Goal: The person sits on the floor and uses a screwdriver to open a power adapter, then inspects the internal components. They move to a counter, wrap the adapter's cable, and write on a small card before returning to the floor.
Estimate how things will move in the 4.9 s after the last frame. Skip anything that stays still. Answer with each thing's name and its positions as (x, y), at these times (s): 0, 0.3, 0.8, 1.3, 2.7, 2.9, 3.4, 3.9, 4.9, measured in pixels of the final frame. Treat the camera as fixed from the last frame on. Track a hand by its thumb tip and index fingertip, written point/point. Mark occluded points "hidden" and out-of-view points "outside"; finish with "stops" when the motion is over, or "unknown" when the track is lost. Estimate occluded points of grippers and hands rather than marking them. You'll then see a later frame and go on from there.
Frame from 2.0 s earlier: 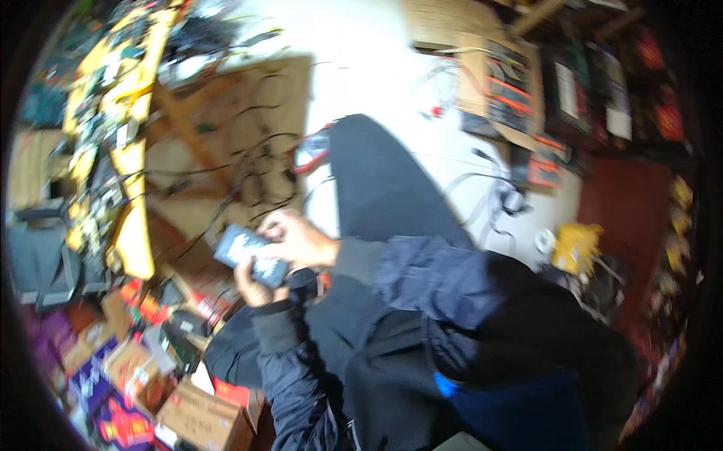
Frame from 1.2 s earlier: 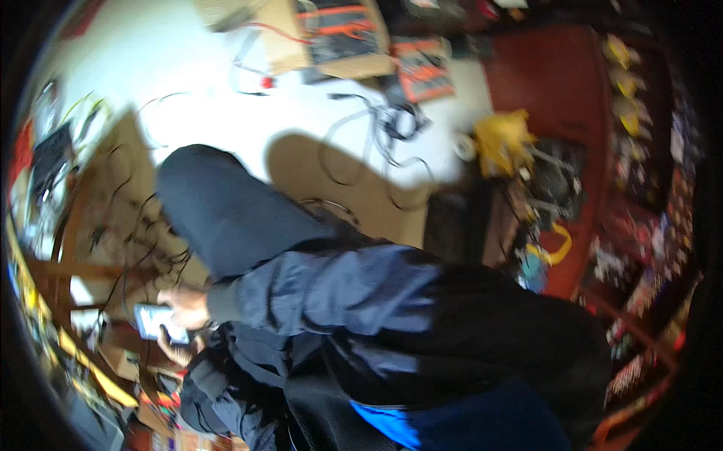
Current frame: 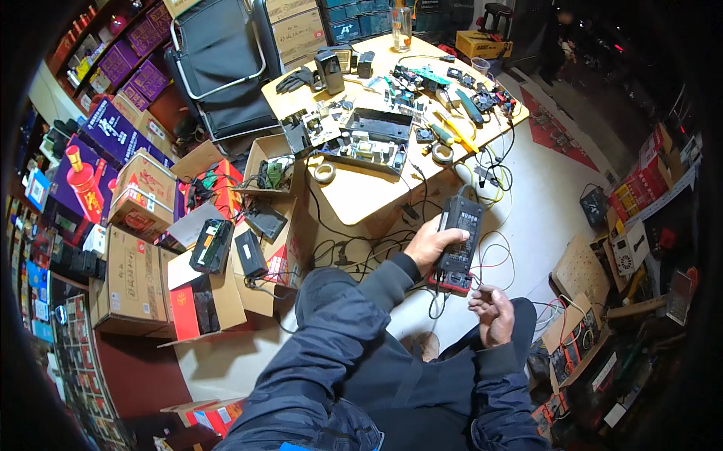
black power adapter with cables: (459, 235) (445, 241) (430, 244) (440, 235) (440, 235) (440, 245) (427, 252) stops
orange and black screwdriver: (505, 100) (505, 100) (505, 100) (503, 99) (572, 74) (545, 205) (514, 267) (528, 245) (478, 269)
left hand: (465, 233)/(464, 225) (450, 236)/(453, 233) (436, 244)/(439, 237) (447, 234)/(450, 228) (443, 235)/(449, 226) (442, 244)/(449, 231) (431, 255)/(434, 237) (436, 266)/(437, 238) (435, 266)/(438, 238)
right hand: (497, 291)/(483, 287) (508, 245)/(497, 239) (484, 135)/(482, 133) (507, 104)/(510, 101) (612, 69)/(600, 68) (561, 173)/(541, 178) (511, 284)/(516, 259) (535, 276)/(555, 257) (490, 283)/(508, 258)

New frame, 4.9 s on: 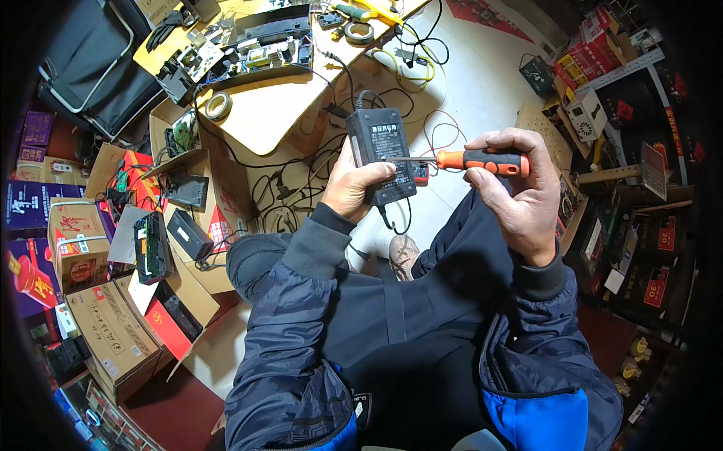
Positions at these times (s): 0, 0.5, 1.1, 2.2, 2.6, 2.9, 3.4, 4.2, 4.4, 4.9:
orange and black screwdriver: (458, 160) (453, 156) (453, 155) (451, 161) (449, 163) (447, 162) (448, 164) (448, 164) (442, 164) (435, 155)
left hand: (391, 167)/(383, 132) (395, 169)/(388, 133) (398, 169)/(387, 133) (397, 172)/(382, 136) (396, 173)/(380, 135) (396, 173)/(378, 134) (394, 175)/(380, 136) (395, 174)/(379, 136) (392, 172)/(376, 136) (368, 143)/(378, 135)
right hand: (475, 174)/(492, 138) (471, 169)/(483, 136) (472, 156)/(483, 136) (479, 149)/(477, 132) (482, 154)/(488, 116) (478, 151)/(477, 125) (470, 162)/(471, 139) (470, 158)/(472, 130) (474, 154)/(478, 122) (457, 159)/(456, 127)

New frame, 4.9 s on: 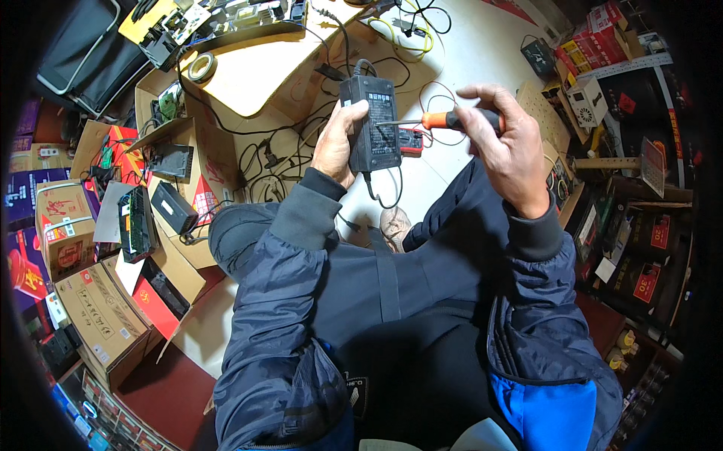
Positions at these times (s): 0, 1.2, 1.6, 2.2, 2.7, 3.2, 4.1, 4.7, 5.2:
black power adapter with cables: (371, 123) (369, 128) (373, 129) (370, 130) (367, 132) (365, 127) (412, 156) (407, 149) (413, 146)
orange and black screwdriver: (438, 120) (435, 126) (430, 130) (433, 27) outside outside stops
left hand: (363, 106)/(374, 99) (361, 104)/(375, 102) (367, 108)/(376, 102) (362, 100)/(386, 109) (375, 106)/(380, 115) (348, 107)/(377, 103) (405, 151)/(405, 123) (400, 133)/(389, 127) (397, 130)/(405, 138)
right hand: (461, 126)/(461, 93) (458, 134)/(464, 101) (452, 138)/(461, 115) (470, 60)/(466, 30) outside (423, 53)/(423, 37) (427, 182)/(415, 137) (400, 184)/(414, 141) (431, 162)/(411, 154)

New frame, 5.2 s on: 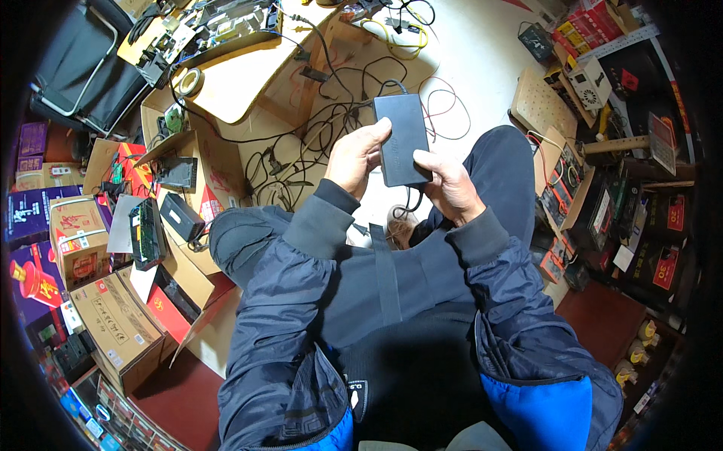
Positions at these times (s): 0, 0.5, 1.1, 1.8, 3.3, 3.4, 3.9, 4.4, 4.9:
black power adapter with cables: (402, 139) (405, 137) (420, 120) (402, 136) (404, 135) (403, 135) (397, 139) (405, 139) (386, 143)
left hand: (384, 123)/(394, 131) (386, 121)/(396, 132) (378, 116)/(394, 117) (399, 133)/(386, 119) (388, 126)/(392, 121) (394, 132)/(393, 124) (399, 131)/(394, 118) (369, 116)/(383, 125) (359, 114)/(364, 114)
right hand: (420, 152)/(402, 147) (425, 153)/(405, 146) (446, 139)/(414, 140) (419, 153)/(406, 134) (417, 170)/(408, 131) (411, 174)/(409, 131) (412, 176)/(403, 138) (426, 166)/(405, 141) (398, 176)/(403, 141)

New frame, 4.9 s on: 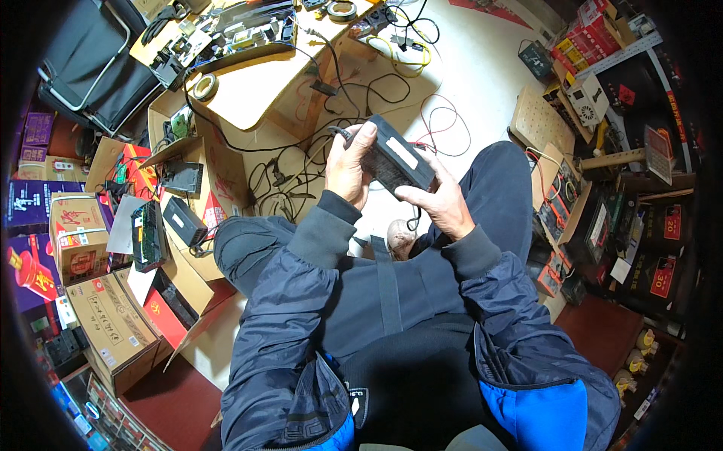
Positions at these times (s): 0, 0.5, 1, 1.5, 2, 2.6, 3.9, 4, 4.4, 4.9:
black power adapter with cables: (391, 157) (395, 157) (379, 170) (412, 155) (421, 147) (422, 146) (398, 151) (379, 160) (384, 158) (373, 152)
left hand: (366, 128)/(370, 128) (352, 121)/(378, 128) (342, 117)/(370, 134) (395, 140)/(400, 145) (377, 127)/(399, 141) (399, 139)/(406, 142) (402, 145)/(403, 137) (383, 139)/(393, 138) (371, 136)/(396, 136) (328, 122)/(376, 130)
right hand: (402, 188)/(407, 156) (407, 182)/(413, 165) (380, 210)/(391, 180) (439, 165)/(414, 167) (451, 153)/(420, 164) (450, 156)/(422, 164) (406, 192)/(418, 156) (393, 214)/(397, 169) (405, 199)/(401, 169) (402, 218)/(404, 174)

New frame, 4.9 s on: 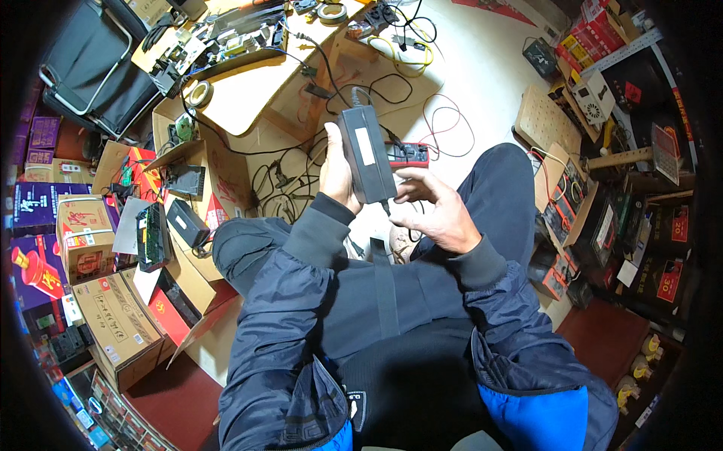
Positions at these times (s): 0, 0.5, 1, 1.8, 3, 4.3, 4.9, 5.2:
black power adapter with cables: (367, 154) (245, 215) (182, 233) (320, 155) (346, 208) (343, 192) (402, 193) (369, 234)
left hand: (322, 125)/(371, 132) (227, 185)/(319, 182) (183, 194)/(275, 210) (296, 122)/(343, 117) (317, 158)/(368, 149) (289, 149)/(352, 145) (341, 148)/(396, 158) (297, 200)/(339, 188)
right hand: (396, 221)/(399, 176) (403, 204)/(409, 165) (342, 164)/(327, 163) (391, 111)/(363, 109) (381, 113)/(374, 113) (441, 113)/(430, 108) (404, 155)/(401, 152) (373, 163)/(370, 165)

